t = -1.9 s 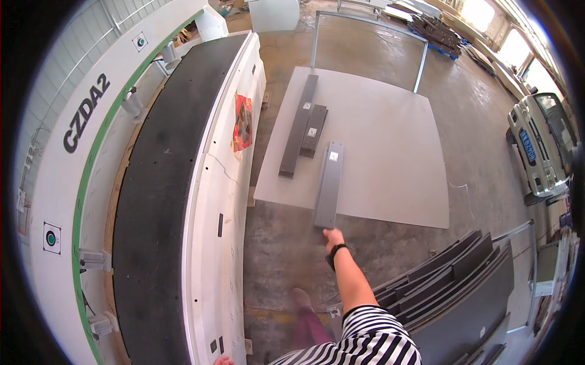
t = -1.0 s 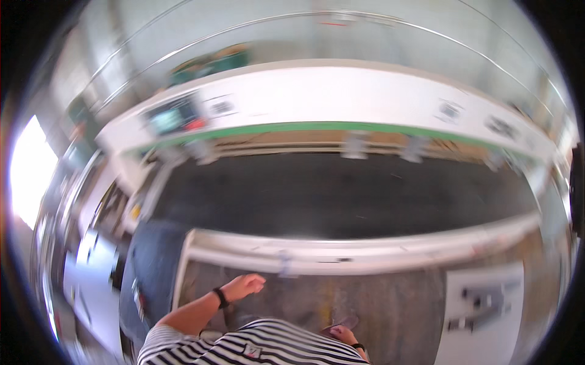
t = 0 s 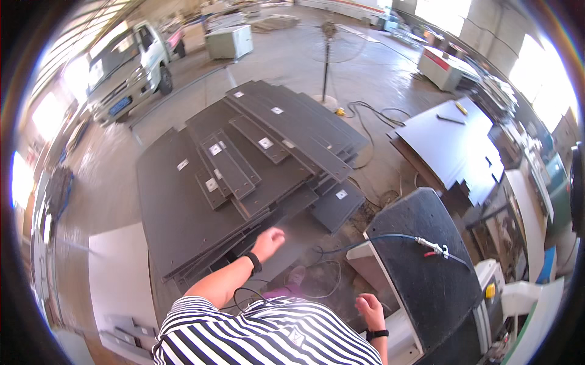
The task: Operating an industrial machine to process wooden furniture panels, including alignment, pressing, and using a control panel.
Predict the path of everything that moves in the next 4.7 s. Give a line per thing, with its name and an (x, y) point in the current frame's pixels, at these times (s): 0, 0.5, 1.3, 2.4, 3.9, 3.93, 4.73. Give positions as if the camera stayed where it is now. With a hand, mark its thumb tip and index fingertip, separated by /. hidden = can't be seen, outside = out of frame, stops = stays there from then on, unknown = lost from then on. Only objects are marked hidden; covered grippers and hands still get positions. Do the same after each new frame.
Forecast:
short gray labeled panel: (211, 189) (211, 189) (211, 188) (188, 211) stops
long gray labeled panel: (229, 165) (225, 163) (254, 178) (261, 159) stops
gray panel with end label: hidden hidden (237, 177) (237, 177) (246, 203) (252, 205) (299, 219)
left hand: (283, 236)/(282, 231) (252, 188)/(224, 184) (235, 208)/(222, 199) (230, 204)/(210, 196) (249, 249)/(223, 222) (252, 255)/(227, 225) (271, 282)/(258, 243)
right hand: (360, 298)/(359, 296) (296, 216)/(298, 209) (284, 202)/(283, 188) (282, 203)/(282, 185) (308, 191)/(306, 186) (309, 183)/(306, 179) (337, 167)/(323, 171)

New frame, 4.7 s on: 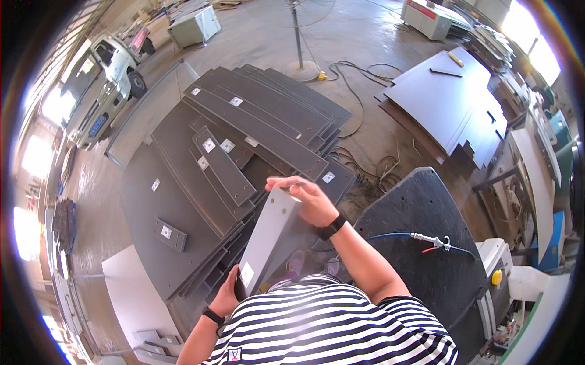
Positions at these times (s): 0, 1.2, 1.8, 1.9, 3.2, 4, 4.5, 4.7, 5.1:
short gray labeled panel: (170, 235) (170, 235) (170, 235) (170, 235) (164, 221) (406, 246) (437, 276) (442, 277) (442, 277)
long gray labeled panel: (223, 166) (223, 166) (223, 166) (223, 166) (221, 189) (443, 326) (435, 346) (437, 340) (431, 320)
long gray labeled panel: (218, 182) (218, 182) (218, 182) (218, 182) (207, 192) (449, 319) (440, 342) hidden hidden
gray panel with end label: (267, 239) (285, 244) (235, 268) (235, 268) (235, 268) hidden hidden hidden hidden
left hand: (255, 300)/(236, 262) (258, 287)/(250, 252) (254, 302)/(242, 289) (249, 298)/(238, 287) (180, 223)/(171, 225) (371, 270)/(388, 233) (423, 299)/(436, 280) (417, 323)/(423, 313) (417, 311)/(417, 307)
right hand: (295, 182)/(280, 187) (306, 268)/(304, 262) (327, 269)/(327, 267) (324, 268)/(325, 266) (255, 213)/(254, 210) (401, 326)/(404, 317) (398, 339)/(406, 334) (405, 326)/(406, 320) (431, 315)/(433, 312)

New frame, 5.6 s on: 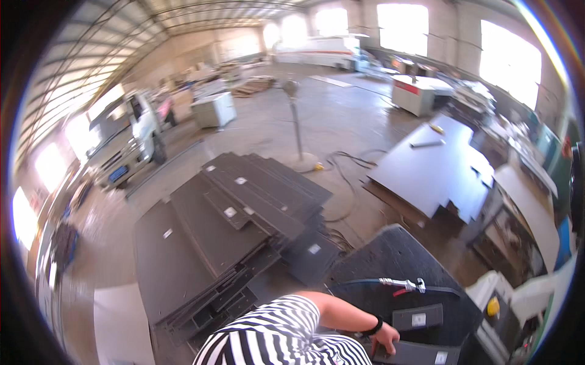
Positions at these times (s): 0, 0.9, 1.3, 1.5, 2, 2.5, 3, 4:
long gray labeled panel: (420, 355) outside outside outside stops
left hand: (394, 352)/(392, 347) outside outside outside outside outside (410, 347)/(429, 343) (278, 277)/(273, 270)
right hand: (420, 355)/(419, 351) outside outside outside outside outside unknown

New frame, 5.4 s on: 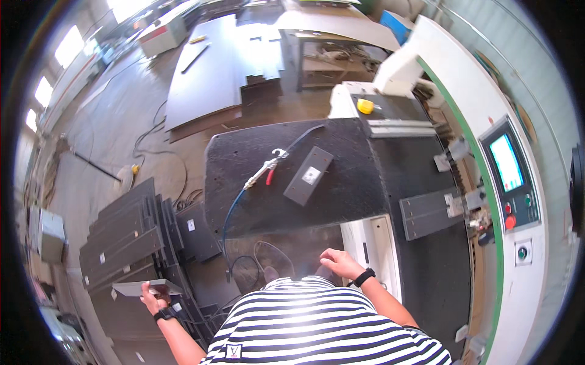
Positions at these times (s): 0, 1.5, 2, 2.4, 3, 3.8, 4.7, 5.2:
narrow gray labeled panel: (146, 288) (328, 190) stops
air blow gun with red trigger: (269, 166) (259, 167) (259, 167) (259, 166) (259, 165) (286, 208) (279, 196) (292, 198)
left hand: (147, 279)/(144, 281) (255, 186)/(242, 165) (256, 185)/(242, 169) (256, 185)/(243, 169) (257, 184)/(243, 168) (253, 212)/(264, 197) (248, 206)/(257, 189) (260, 210)/(269, 192)
right hand: (321, 257)/(320, 254) (385, 260)/(403, 257) (387, 258)/(402, 258) (388, 257)/(402, 259) (388, 259)/(402, 258) (389, 259)/(402, 258) (387, 221)/(394, 211) (389, 220)/(398, 212)

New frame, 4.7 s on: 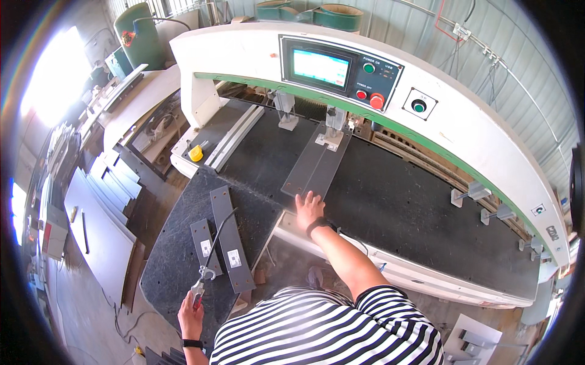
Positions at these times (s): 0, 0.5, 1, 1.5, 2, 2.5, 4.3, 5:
long gray labeled panel: (326, 166) (326, 166) (326, 166) (326, 166) (326, 166) (327, 177) (338, 175) (333, 168)
long gray labeled panel: (306, 162) (306, 162) (306, 162) (306, 162) (306, 161) (308, 171) (326, 161) (316, 159)
air blow gun with red trigger: (200, 283) (206, 278) (203, 279) (173, 287) stops
left hand: (199, 304)/(190, 288) (206, 300)/(198, 284) (206, 299)/(195, 284) (183, 298)/(168, 293) (217, 277)/(196, 261) (215, 278)/(198, 263) (296, 216)/(295, 179) (313, 213)/(305, 181)
right hand: (302, 206)/(300, 193) (302, 204)/(303, 190) (304, 207)/(303, 191) (302, 197)/(302, 187) (304, 196)/(302, 187) (304, 214)/(306, 204) (312, 182)/(314, 169) (312, 168)/(316, 152)

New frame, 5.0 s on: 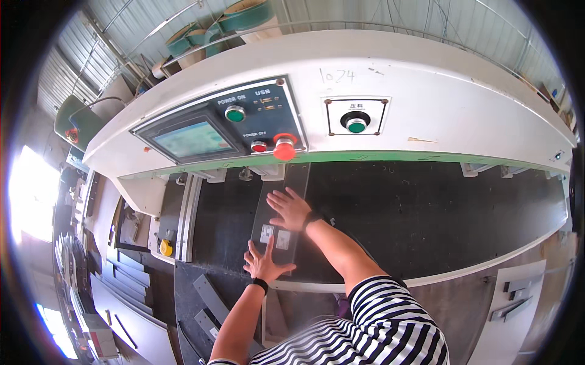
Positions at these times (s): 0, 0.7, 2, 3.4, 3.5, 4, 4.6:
long gray labeled panel: (290, 219) (290, 218) (258, 272) stops
long gray labeled panel: (269, 214) (268, 211) (235, 271) stops
left hand: (293, 267)/(272, 236) (298, 261)/(275, 234) (228, 344)/(208, 340) (265, 339)/(279, 323) (263, 334)/(276, 317) (165, 332)/(165, 327) outside
right hand: (273, 219)/(270, 197) (269, 206)/(268, 185) (362, 115)/(366, 106) (202, 321)/(210, 320) (206, 325)/(213, 324) outside/(223, 348) (311, 301)/(313, 296)

